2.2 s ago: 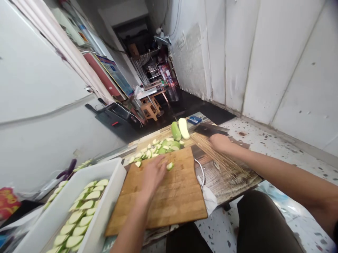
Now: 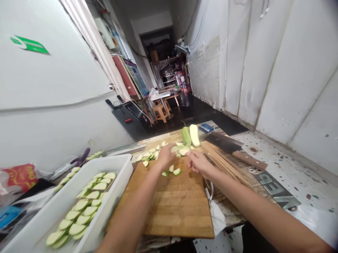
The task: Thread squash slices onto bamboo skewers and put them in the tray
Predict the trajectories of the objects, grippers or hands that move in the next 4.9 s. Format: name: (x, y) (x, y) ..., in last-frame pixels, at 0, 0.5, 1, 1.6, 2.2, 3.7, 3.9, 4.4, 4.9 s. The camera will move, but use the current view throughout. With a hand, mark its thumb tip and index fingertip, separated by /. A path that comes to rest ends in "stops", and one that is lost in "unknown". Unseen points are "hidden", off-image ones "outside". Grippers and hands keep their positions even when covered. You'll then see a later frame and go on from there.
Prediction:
bamboo skewer: (194, 163) (188, 176) (184, 180) (186, 183) (187, 181) (180, 182) stops
half-moon squash slice: (174, 149) (164, 152) stops
left hand: (175, 153)/(177, 145) (164, 150)/(162, 151) (161, 149)/(163, 148) (160, 150)/(161, 149) (162, 150)/(163, 149) (159, 150)/(159, 149) stops
right hand: (189, 153)/(186, 156) (179, 166)/(176, 168) (177, 165)/(175, 160) (175, 172)/(172, 169) (176, 170)/(172, 168) (169, 169)/(168, 172) stops

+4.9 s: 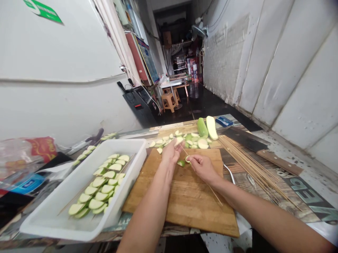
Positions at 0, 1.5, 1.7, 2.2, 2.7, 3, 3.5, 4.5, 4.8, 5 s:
bamboo skewer: (201, 174) (203, 174) (203, 174) (204, 173) (202, 174) (203, 172) (195, 165) (228, 142) (225, 141) (225, 141)
half-moon squash slice: (179, 141) (182, 142) (183, 142) (183, 142) (185, 142) (189, 144) (179, 143) (227, 129) (225, 129) (225, 130)
left hand: (177, 140)/(177, 139) (180, 140)/(180, 139) (180, 140)/(180, 139) (180, 141)/(180, 140) (183, 141)/(183, 140) (187, 142)/(186, 142) (175, 139)/(175, 139) (201, 141)/(199, 137) (204, 142)/(203, 141) (204, 143)/(204, 141)
right hand: (189, 159)/(188, 165) (192, 158)/(190, 165) (190, 156)/(189, 162) (190, 156)/(188, 159) (192, 156)/(193, 164) (193, 154)/(194, 161) (190, 159)/(190, 166) (227, 134)/(221, 134) (225, 135)/(219, 134) (225, 136)/(219, 135)

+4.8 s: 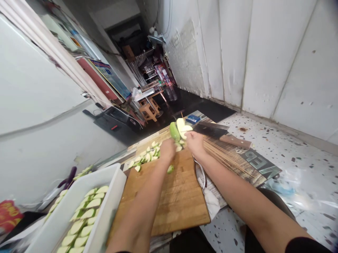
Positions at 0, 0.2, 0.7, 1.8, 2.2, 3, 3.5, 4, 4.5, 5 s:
bamboo skewer: (190, 139) (190, 139) (189, 140) (177, 143) (163, 178) stops
half-moon squash slice: (186, 129) (187, 129) (187, 129) (174, 136) (154, 173) (157, 173) (156, 173) (157, 173) (158, 172) (159, 171)
half-moon squash slice: hidden hidden hidden (163, 138) (143, 157) (142, 157) (141, 157) (142, 158) (144, 158) (146, 156)
left hand: (176, 145)/(176, 144) (176, 146)/(177, 144) (179, 147)/(179, 145) (165, 140)/(164, 139) (139, 156)/(139, 156) (138, 157)/(138, 157) (138, 157)/(137, 158) (139, 157)/(138, 157) (141, 157)/(140, 157) (144, 156)/(143, 155)
right hand: (188, 134)/(184, 135) (188, 134)/(184, 135) (187, 134)/(184, 135) (177, 142)/(174, 146) (160, 177)/(159, 183) (160, 176)/(160, 183) (160, 176)/(161, 184) (161, 176)/(160, 183) (162, 176)/(161, 182) (162, 175)/(161, 181)

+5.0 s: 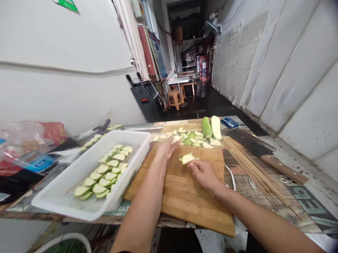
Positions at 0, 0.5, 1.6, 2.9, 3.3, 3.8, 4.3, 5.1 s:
bamboo skewer: (192, 166) (192, 164) (194, 165) (196, 164) (198, 162) (219, 145) (237, 140) (191, 163)
half-moon squash slice: (188, 159) (188, 156) (190, 157) (193, 154) (194, 153) (219, 135) (240, 131) (187, 158)
half-moon squash slice: (176, 138) (176, 138) (179, 140) (188, 144) (191, 144) (218, 127) (243, 124) (182, 151)
left hand: (174, 137)/(173, 136) (173, 136)/(175, 136) (176, 138)/(177, 137) (188, 142)/(190, 141) (190, 142)/(193, 140) (197, 141)/(196, 138) (216, 145)/(215, 141) (170, 136)/(170, 135)
right hand: (192, 164)/(187, 169) (191, 161)/(187, 165) (193, 162)/(194, 171) (195, 159)/(192, 165) (197, 158)/(194, 165) (219, 142)/(211, 143) (239, 137)/(232, 134) (191, 164)/(187, 169)

